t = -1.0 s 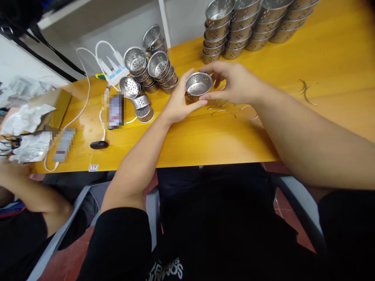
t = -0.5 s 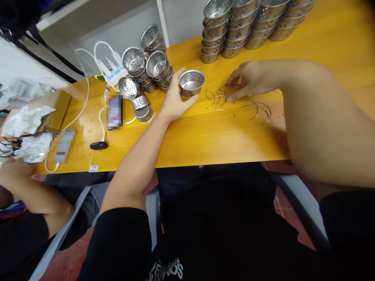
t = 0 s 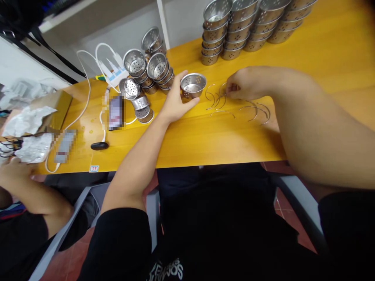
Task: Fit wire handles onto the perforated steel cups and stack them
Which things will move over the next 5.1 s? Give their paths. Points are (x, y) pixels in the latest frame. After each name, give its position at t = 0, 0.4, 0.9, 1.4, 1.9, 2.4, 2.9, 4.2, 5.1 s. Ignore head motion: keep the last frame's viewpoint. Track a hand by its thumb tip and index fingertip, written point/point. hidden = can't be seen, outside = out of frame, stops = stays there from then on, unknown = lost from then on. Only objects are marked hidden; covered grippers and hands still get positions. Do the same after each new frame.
curved wire handle: hidden (222, 88) (222, 88) (218, 78) (210, 69) (201, 80) (200, 79) (197, 80) (194, 86)
left hand: (197, 102)/(188, 72) (196, 100)/(187, 75) (197, 99)/(184, 74) (198, 100)/(188, 76) (197, 98)/(188, 72) (204, 102)/(195, 78) (206, 104)/(196, 80) (200, 99)/(191, 79) (198, 100)/(189, 75)

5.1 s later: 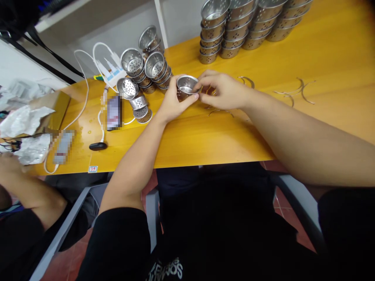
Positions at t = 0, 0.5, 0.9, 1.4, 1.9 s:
left hand: (197, 99)/(187, 75) (200, 99)/(193, 75) (197, 98)/(190, 77) (196, 96)/(189, 76) (198, 97)/(199, 93)
right hand: (194, 104)/(192, 97) (197, 95)/(197, 91) (197, 93)/(194, 87) (222, 71)/(220, 65) (206, 68)/(197, 54)

